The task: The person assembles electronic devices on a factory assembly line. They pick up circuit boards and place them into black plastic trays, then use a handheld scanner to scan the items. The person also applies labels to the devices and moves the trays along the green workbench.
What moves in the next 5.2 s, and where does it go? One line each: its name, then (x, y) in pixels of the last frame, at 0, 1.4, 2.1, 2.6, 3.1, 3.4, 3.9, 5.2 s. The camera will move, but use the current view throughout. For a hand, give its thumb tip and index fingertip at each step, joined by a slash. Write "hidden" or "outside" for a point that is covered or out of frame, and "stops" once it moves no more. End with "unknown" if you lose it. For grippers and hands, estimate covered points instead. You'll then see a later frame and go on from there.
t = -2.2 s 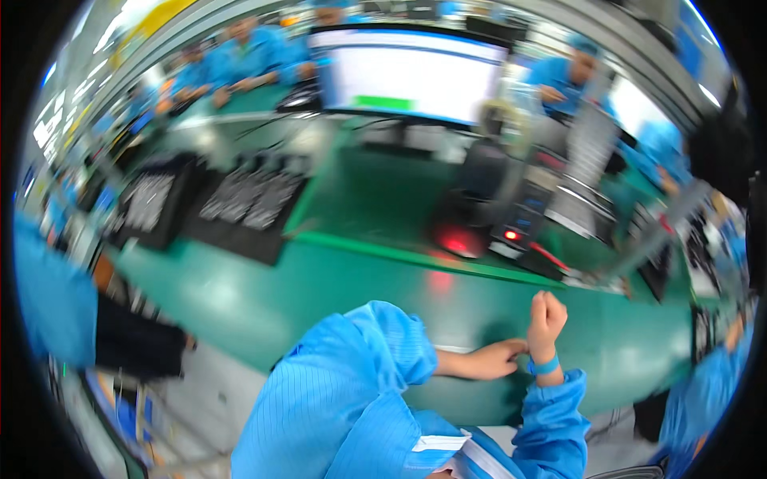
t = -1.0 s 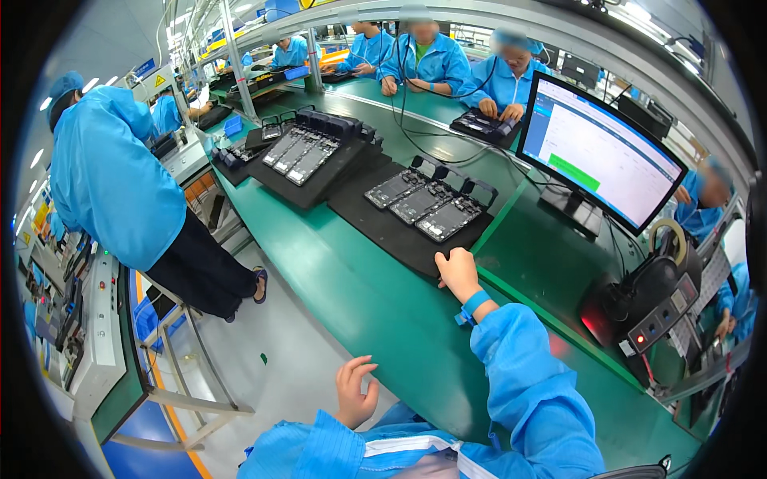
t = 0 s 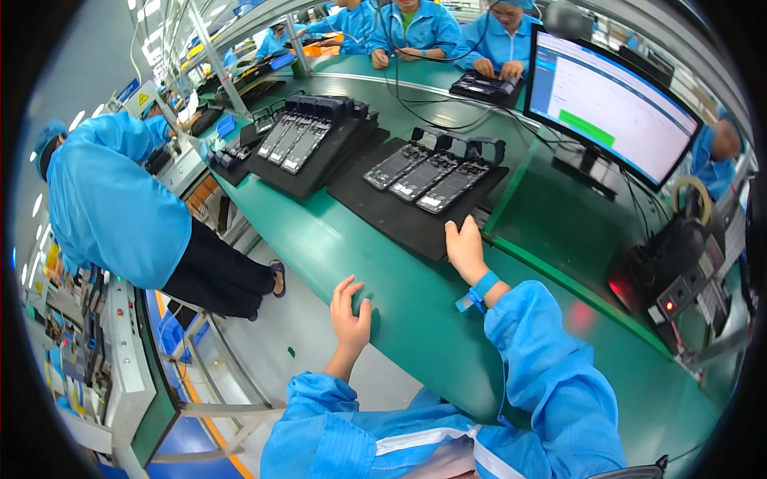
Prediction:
black foam tray: (416, 198) (563, 384) (563, 384) (596, 380) stops
open phone in dark purple fixture: (399, 162) (551, 348) (562, 357) (562, 357) (552, 356) (552, 337) (611, 242) (578, 353)
open phone in dark purple fixture: (427, 172) (607, 378) stops
open phone in dark purple fixture: (458, 183) (640, 381) (666, 383) stops
small white barcode label: hidden hidden hidden hidden hidden (638, 270) (689, 349) (585, 366)
left hand: (367, 302)/(360, 286) (590, 318)/(603, 290) (541, 346)/(561, 302) (529, 373)/(537, 326) (533, 364)/(543, 345) (545, 365)/(558, 343) (619, 253)/(625, 252) (558, 354)/(569, 322)
right hand: (452, 220)/(458, 218) (619, 334)/(630, 307) (623, 412)/(647, 391) (655, 381)/(663, 369) (710, 316)/(704, 319) (657, 291)/(651, 285) (721, 326)/(703, 343) (622, 382)/(648, 348)

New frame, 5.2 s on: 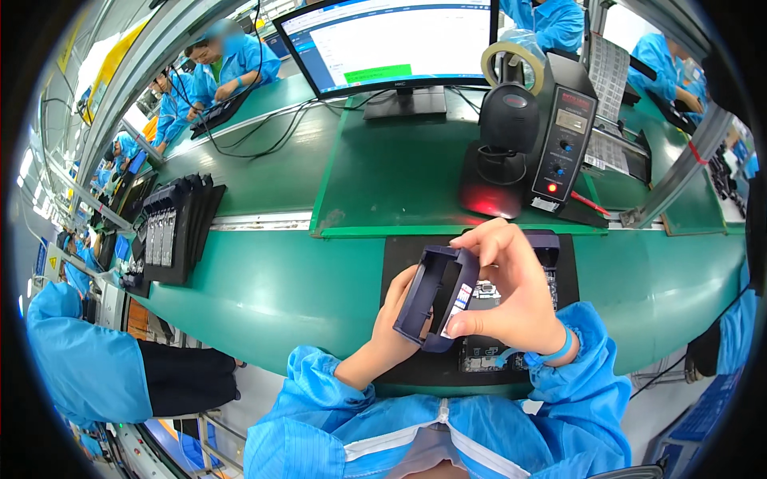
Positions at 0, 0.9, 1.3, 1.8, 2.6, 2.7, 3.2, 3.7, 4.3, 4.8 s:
open phone in dark purple fixture: (434, 299) (409, 300) stops
open phone in dark purple fixture: (482, 341) (482, 341) (490, 305) (441, 181) (456, 254) (457, 257) (455, 275) (465, 293) stops
open phone in dark purple fixture: (542, 273) (542, 273) (542, 273) (542, 273) (542, 273) (542, 273) (542, 273) (542, 273) (520, 298) (506, 297)
small white barcode label: (459, 305) (395, 231) stops
small white barcode label: hidden hidden (541, 181) (571, 177) (489, 256) (486, 263) (457, 282) (459, 215) stops
left hand: (436, 303)/(428, 268) (429, 327)/(419, 274) (477, 325)/(482, 306) (435, 186)/(446, 180) (455, 284)/(457, 271) (455, 287)/(457, 272) (459, 298)/(454, 265) (447, 298)/(438, 261) (501, 326)/(504, 305) (501, 324)/(505, 305)
right hand: (445, 330)/(478, 270) (603, 163)/(599, 170) (568, 159)/(556, 179) (588, 155)/(584, 177) (475, 272)/(486, 242) (474, 275)/(487, 248) (503, 226)/(507, 201) (516, 240)/(528, 230) (544, 192)/(553, 199) (623, 170)/(613, 181)

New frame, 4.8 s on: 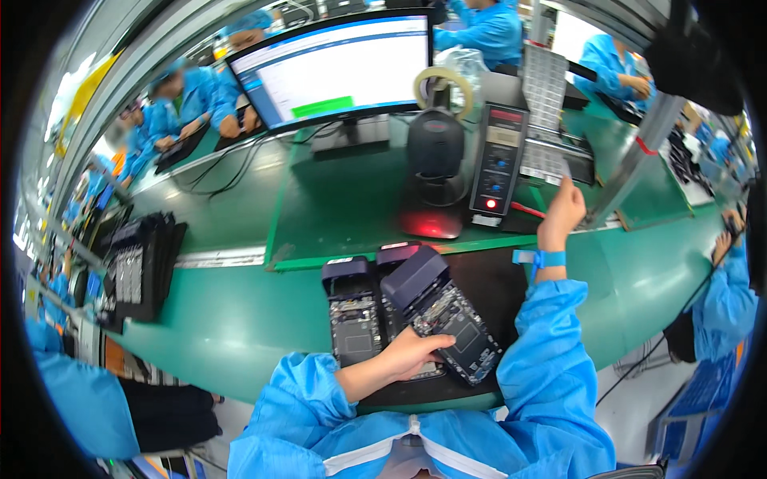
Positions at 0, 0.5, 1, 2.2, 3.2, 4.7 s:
black foam tray: (429, 327) (429, 327) (429, 327) (429, 327) (429, 327) (584, 311)
open phone in dark purple fixture: (352, 314) (352, 314) (352, 314) (352, 314) (352, 314) (576, 322)
open phone in dark purple fixture: (400, 314) (400, 314) (400, 314) (400, 314) (400, 314) (598, 298)
open phone in dark purple fixture: (441, 315) (370, 244) (373, 227) (394, 270) (478, 269) (623, 282)
small white barcode label: (340, 260) (340, 260) (340, 260) (340, 260) (340, 260) (554, 282)
small white barcode label: (393, 245) (393, 245) (393, 245) (393, 245) (393, 245) (577, 252)
small white barcode label: hidden (447, 188) (488, 224) (436, 271) (500, 271) (606, 245)
left hand: (452, 340)/(455, 321) (377, 249)/(390, 238) (390, 237)/(386, 221) (447, 297)/(445, 263) (337, 318)/(317, 284) (547, 397)/(560, 349)
right hand: (566, 176)/(557, 188) (465, 189)/(452, 192) (489, 203)/(497, 211) (435, 274)/(419, 242) (478, 294)/(484, 273) (547, 371)/(570, 342)

